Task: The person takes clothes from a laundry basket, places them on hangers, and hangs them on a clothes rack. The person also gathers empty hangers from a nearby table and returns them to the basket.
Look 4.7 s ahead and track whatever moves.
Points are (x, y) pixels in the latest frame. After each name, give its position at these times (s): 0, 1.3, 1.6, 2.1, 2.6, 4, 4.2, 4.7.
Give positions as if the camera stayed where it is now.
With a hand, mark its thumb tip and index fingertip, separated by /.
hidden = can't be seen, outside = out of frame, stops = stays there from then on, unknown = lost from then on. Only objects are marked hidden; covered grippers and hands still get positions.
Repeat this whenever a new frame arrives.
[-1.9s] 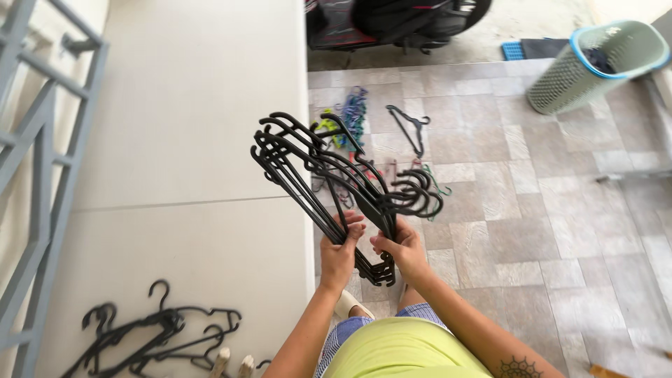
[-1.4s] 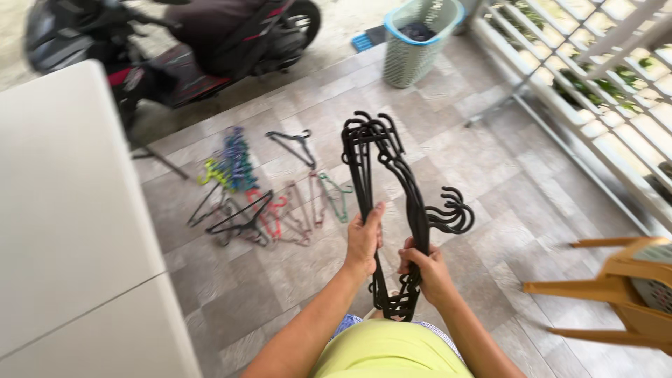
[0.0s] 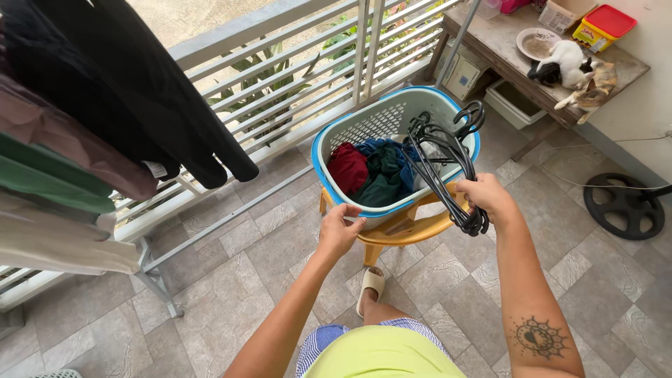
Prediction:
bunch of black hangers: (446, 166) (438, 137) (441, 134) (439, 137) (436, 141) (424, 137) stops
red T-shirt: (348, 168) (348, 168) (348, 168) (348, 168) (361, 172) (368, 126) (379, 120) (383, 47)
laundry basket with blue rim: (394, 152) (378, 142) stops
dark green garment: (382, 176) (416, 155) (412, 146) (403, 136) (372, 181) stops
left hand: (363, 220)/(357, 213) (394, 196)/(403, 180) (390, 198)/(398, 179) (381, 191)/(387, 174) (371, 199)/(360, 171) (374, 127)/(375, 94) (364, 107)/(358, 75) (372, 139)/(350, 111)
right hand: (457, 186)/(461, 188) (449, 170)/(453, 171) (450, 168)/(453, 169) (448, 171)/(452, 172) (446, 176)/(448, 176) (374, 173)/(388, 167) (392, 142)/(392, 147) outside

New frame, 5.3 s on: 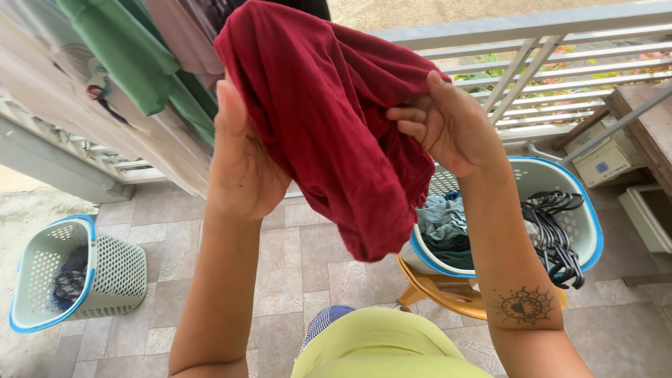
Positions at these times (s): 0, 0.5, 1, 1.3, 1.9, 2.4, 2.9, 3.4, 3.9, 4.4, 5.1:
red T-shirt: (336, 126) (270, 226) (278, 249) (287, 269) (303, 263) (324, 297) (341, 262) (340, 262) (335, 270) (306, 261) (266, 289)
black plastic hanger: hidden hidden hidden hidden hidden hidden hidden hidden (538, 186) (353, 244) (307, 185)
left hand: (227, 87)/(278, 52) (271, 186)/(278, 148) (261, 254)/(261, 237) (210, 254)/(226, 243) (267, 342)/(271, 323) (263, 282)/(276, 268) (311, 268)/(326, 246) (309, 258)/(320, 239) (308, 261)/(317, 240) (301, 252)/(317, 228) (265, 213)/(266, 204)
right hand: (432, 85)/(408, 81) (281, 215)/(306, 139) (312, 195)/(311, 179) (356, 193)/(357, 186) (361, 300)/(370, 293) (384, 263)/(384, 262) (520, 245)/(528, 243) (534, 235)/(541, 233) (581, 232)/(585, 221) (410, 259)/(402, 245) (292, 252)/(284, 242)

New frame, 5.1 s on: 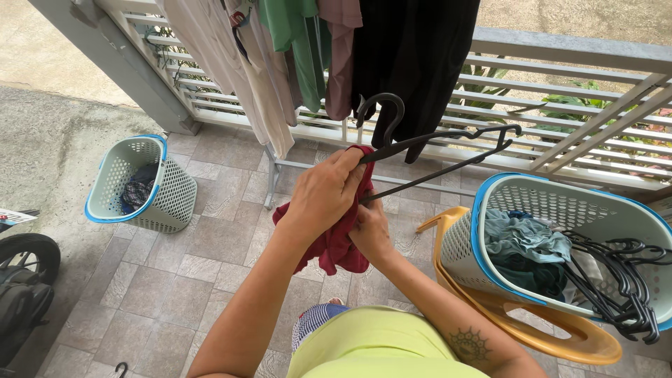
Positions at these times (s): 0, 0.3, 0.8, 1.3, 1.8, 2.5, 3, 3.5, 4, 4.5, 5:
red T-shirt: (336, 236) (312, 232) (332, 226) (334, 220) (339, 232) (364, 192) (410, 194) (529, 151) outside outside outside
black plastic hanger: (404, 149) (330, 172) (326, 193) (327, 190) (367, 185) (456, 182) (449, 135) (626, 29) outside outside outside
left hand: (357, 165)/(358, 157) (296, 185)/(297, 179) (290, 203)/(295, 202) (289, 193)/(294, 189) (338, 190)/(346, 170) (275, 128)/(271, 126) (373, 114)/(368, 114) (511, 34)/outside outside outside outside
right hand: (350, 216)/(346, 204) (388, 217)/(386, 199) (420, 202)/(414, 181) (437, 208)/(421, 185) (383, 193)/(383, 179) (463, 190)/(463, 186) (484, 166)/(489, 149) outside outside outside outside

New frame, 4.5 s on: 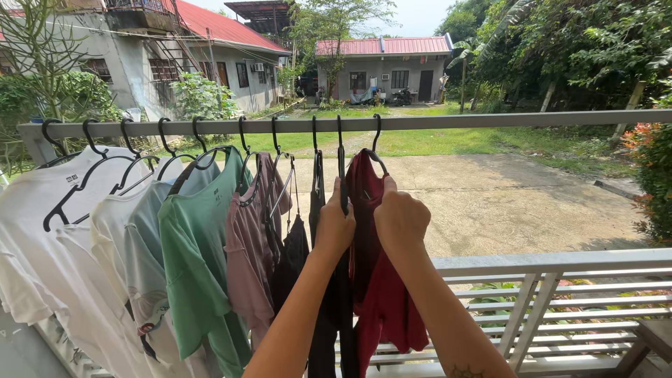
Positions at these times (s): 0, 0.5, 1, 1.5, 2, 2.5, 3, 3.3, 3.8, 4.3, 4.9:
red T-shirt: (383, 273) (380, 299) (390, 269) (423, 331) stops
black plastic hanger: (373, 155) (382, 162) (391, 162) hidden hidden hidden hidden hidden hidden hidden hidden
left hand: (348, 206)/(335, 179) (353, 212)/(336, 181) (366, 357)/(353, 326) outside outside outside outside outside outside outside outside
right hand: (395, 200)/(393, 181) (392, 207)/(397, 186) (401, 336)/(413, 316) outside outside outside outside outside outside outside outside

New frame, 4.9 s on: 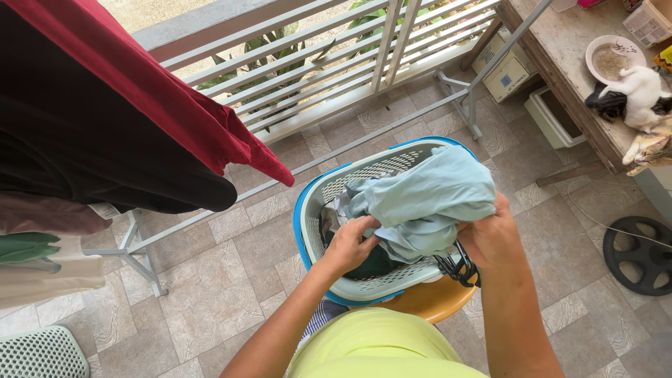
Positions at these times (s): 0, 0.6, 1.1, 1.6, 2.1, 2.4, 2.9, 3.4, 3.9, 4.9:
light blue T-shirt: (425, 202) (403, 194) (401, 210) (420, 244) (428, 193) (425, 192) (379, 227) (366, 224) (383, 230) (410, 190)
black plastic hanger: hidden hidden hidden hidden hidden hidden hidden (487, 196) (418, 205) (440, 115)
left hand: (379, 235)/(379, 221) (303, 181)/(304, 179) (318, 201)/(345, 159) (382, 190)/(389, 190) (311, 169)/(321, 154) (333, 187)/(362, 160) (321, 213)/(341, 169) (319, 204)/(344, 161) (349, 206)/(377, 170) (404, 127)/(404, 109)
right hand: (471, 199)/(456, 181) (499, 165)/(508, 149) (458, 220)/(464, 195) (400, 185)/(382, 155) (562, 110)/(568, 111) (517, 167)/(497, 135) (450, 234)/(461, 222) (529, 232)/(529, 220) (506, 267)/(504, 251) (510, 172)/(516, 138)

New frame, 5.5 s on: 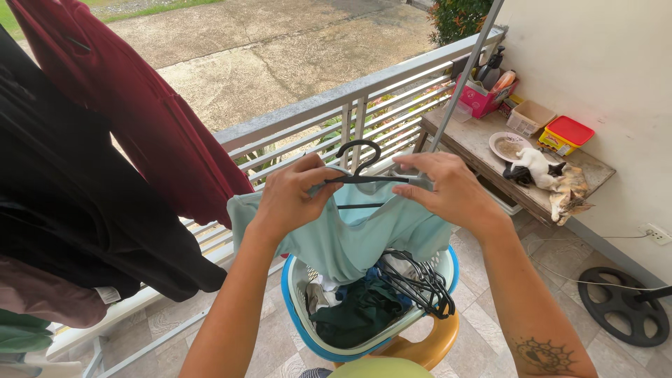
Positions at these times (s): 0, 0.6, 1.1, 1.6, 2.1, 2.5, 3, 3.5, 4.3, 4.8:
light blue T-shirt: (352, 229) (233, 134) outside (172, 352) (225, 299) (238, 300) (322, 234) (365, 183) (319, 187) (319, 175)
black plastic hanger: (357, 180) outside (25, 240) (148, 319) (199, 280) (240, 272) (318, 221) (357, 168) (310, 141) (322, 115)
laundry basket with blue rim: (370, 289) (370, 289) (370, 289) (370, 289) (370, 289) (365, 289) (421, 253) (438, 240) (432, 198) (432, 198)
yellow plastic chair: (418, 344) (418, 344) (418, 344) (418, 344) (418, 344) (398, 374) (469, 322) (475, 305) (358, 234) (358, 234)
left hand: (339, 185)/(340, 174) outside outside outside (162, 319)/(155, 323) (210, 305)/(203, 307) (291, 246)/(284, 246) (331, 191)/(324, 190) (272, 162)/(262, 157) (254, 162)/(247, 153)
right hand: (404, 185)/(407, 158) outside (81, 218)/(75, 210) (181, 289)/(178, 282) (375, 322)/(388, 321) (426, 356)/(437, 364) (491, 295)/(500, 300) (502, 281)/(523, 286) (375, 130)/(373, 123) (342, 119)/(335, 112)

